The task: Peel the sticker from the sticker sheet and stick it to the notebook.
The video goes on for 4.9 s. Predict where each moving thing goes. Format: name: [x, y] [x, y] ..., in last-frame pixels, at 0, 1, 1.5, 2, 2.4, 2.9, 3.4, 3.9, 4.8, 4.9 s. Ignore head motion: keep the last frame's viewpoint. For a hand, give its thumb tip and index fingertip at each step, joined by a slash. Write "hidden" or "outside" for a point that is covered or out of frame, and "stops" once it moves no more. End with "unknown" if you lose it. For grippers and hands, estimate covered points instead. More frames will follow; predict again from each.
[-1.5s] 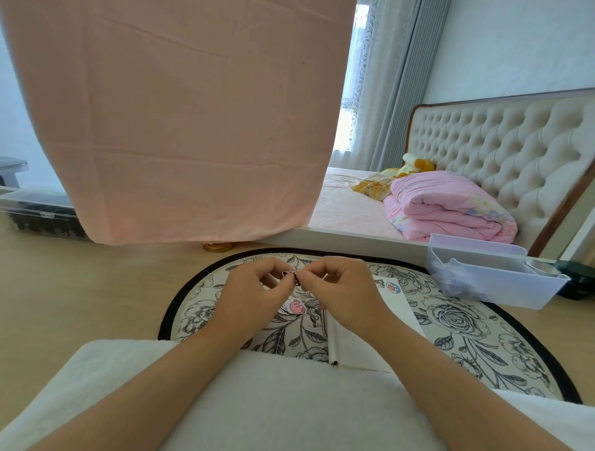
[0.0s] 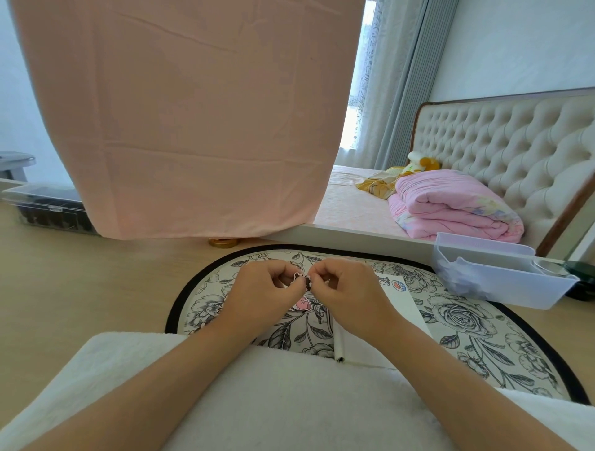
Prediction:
dark patterned cartoon sticker: [304, 280] [306, 277] [306, 275] [307, 271] [307, 273] [308, 273] [307, 267] [369, 255] [426, 260] [423, 257]
left hand: [301, 279]/[307, 282] [305, 276]/[310, 282] [303, 274]/[307, 280] [302, 268]/[308, 272] [307, 270]/[310, 275] [305, 271]/[312, 277] [309, 269]/[311, 276] [373, 258]/[374, 263] [417, 259]/[420, 271] [414, 257]/[417, 269]
right hand: [313, 275]/[306, 284] [310, 270]/[303, 276] [310, 269]/[304, 276] [313, 264]/[307, 275] [311, 266]/[306, 274] [312, 267]/[306, 276] [312, 264]/[308, 268] [374, 256]/[372, 258] [483, 243]/[482, 226] [466, 241]/[460, 230]

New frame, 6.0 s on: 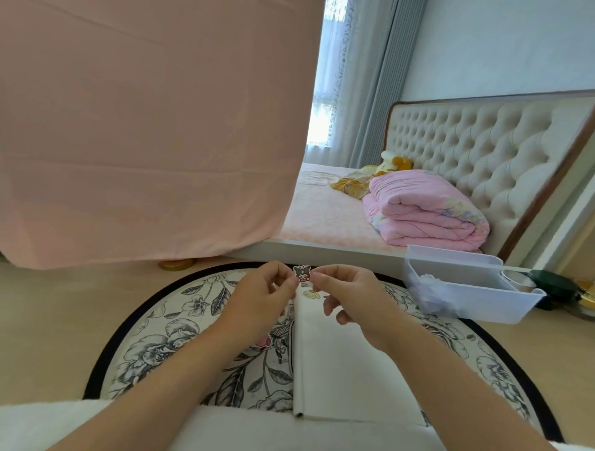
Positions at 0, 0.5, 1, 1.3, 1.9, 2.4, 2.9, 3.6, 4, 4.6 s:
dark patterned cartoon sticker: [302, 272] [312, 279] [313, 303] [311, 306] [315, 311] stops
left hand: [295, 277]/[296, 287] [304, 284]/[306, 282] [314, 321]/[303, 278] [310, 319]/[304, 280] [312, 320]/[319, 309] [310, 316]/[317, 310] [310, 320]/[320, 302] [310, 319]/[310, 318] [312, 317]/[311, 318] [250, 310]/[259, 306]
right hand: [311, 276]/[310, 278] [322, 273]/[322, 280] [309, 295]/[325, 309] [308, 300]/[323, 308] [310, 305]/[319, 307] [328, 321]/[313, 304] [330, 326]/[318, 311] [330, 328]/[316, 321] [330, 326]/[316, 316] [294, 314]/[282, 300]

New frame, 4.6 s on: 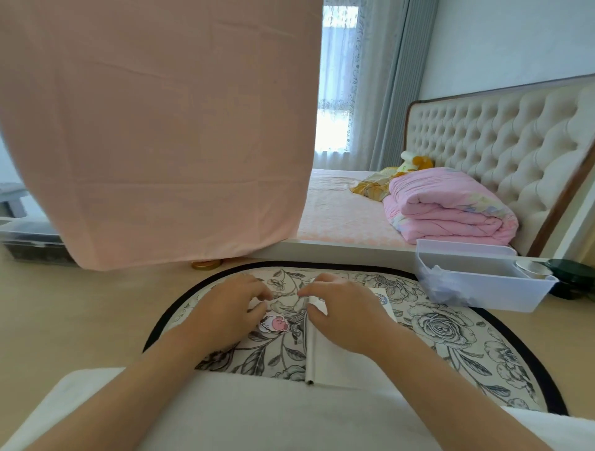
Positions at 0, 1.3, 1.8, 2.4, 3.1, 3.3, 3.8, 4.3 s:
round pink sticker: [280, 324] [280, 307] [287, 296] [333, 282] [328, 290] stops
left hand: [268, 299]/[275, 296] [272, 307]/[273, 300] [290, 294]/[290, 289] [339, 277]/[337, 282] [328, 286]/[331, 294] [330, 287]/[333, 294] [329, 282]/[331, 286] [329, 284]/[330, 291]
right hand: [305, 300]/[295, 290] [274, 307]/[284, 303] [286, 296]/[294, 295] [343, 282]/[340, 285] [335, 288]/[339, 293] [337, 286]/[343, 292] [335, 287]/[331, 292] [337, 285]/[333, 295]

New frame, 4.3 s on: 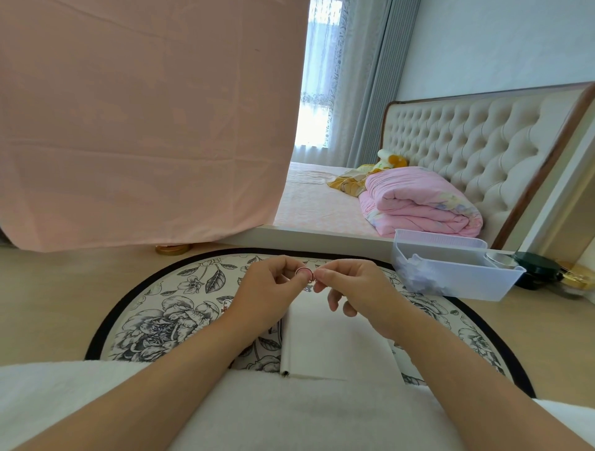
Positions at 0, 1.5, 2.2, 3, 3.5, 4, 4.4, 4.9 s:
round pink sticker: [304, 274] [311, 273] [310, 275] [349, 254] [390, 246] [380, 252] [344, 249] [325, 263]
left hand: [308, 269]/[310, 277] [310, 272]/[313, 281] [308, 270]/[310, 281] [349, 251]/[348, 261] [396, 244]/[390, 249] [372, 252]/[374, 261] [335, 249]/[338, 258] [316, 267]/[314, 271]
right hand: [317, 271]/[312, 280] [316, 270]/[310, 281] [318, 267]/[313, 278] [352, 252]/[349, 255] [392, 245]/[391, 249] [427, 244]/[430, 239] [358, 243]/[356, 236] [331, 248]/[330, 271]

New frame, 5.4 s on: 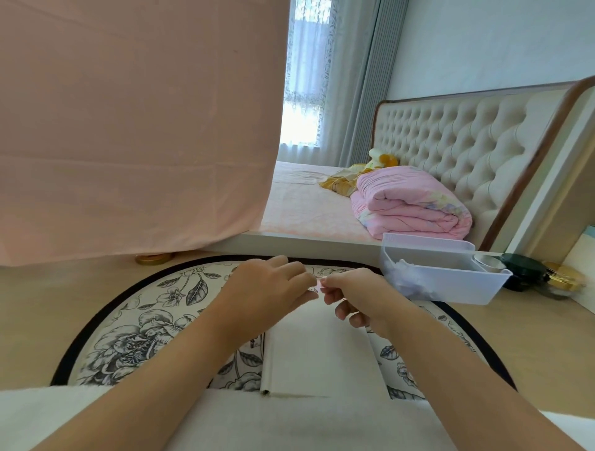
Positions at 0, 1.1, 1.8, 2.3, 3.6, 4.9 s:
round pink sticker: [321, 285] [311, 267] [309, 301] stops
left hand: [317, 292]/[310, 286] [302, 264]/[304, 273] [298, 304]/[299, 284] [300, 303]/[301, 283] [312, 313]/[317, 286] [309, 317]/[311, 287]
right hand: [322, 283]/[319, 295] [317, 264]/[316, 269] [305, 294]/[312, 301] [301, 298]/[311, 304] [325, 323]/[309, 299] [323, 329]/[310, 307]

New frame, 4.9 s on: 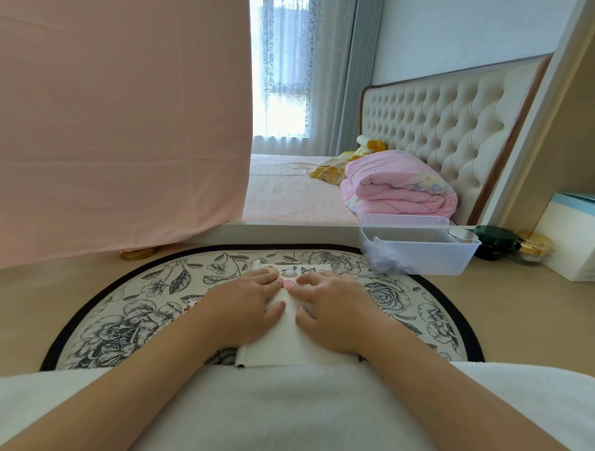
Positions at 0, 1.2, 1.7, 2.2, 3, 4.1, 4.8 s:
small brown cartoon sticker: hidden hidden [207, 290] [204, 276] [262, 266] [291, 264] [292, 263]
left hand: [286, 296]/[289, 268] [203, 302]/[208, 283] [204, 306]/[207, 290] [212, 284]/[206, 273] [260, 266]/[261, 272] [289, 261]/[288, 266] [288, 265]/[289, 272]
right hand: [299, 305]/[288, 287] [202, 299]/[203, 283] [211, 280]/[212, 295] [212, 274]/[207, 276] [266, 265]/[266, 271] [294, 260]/[288, 267] [299, 261]/[294, 270]

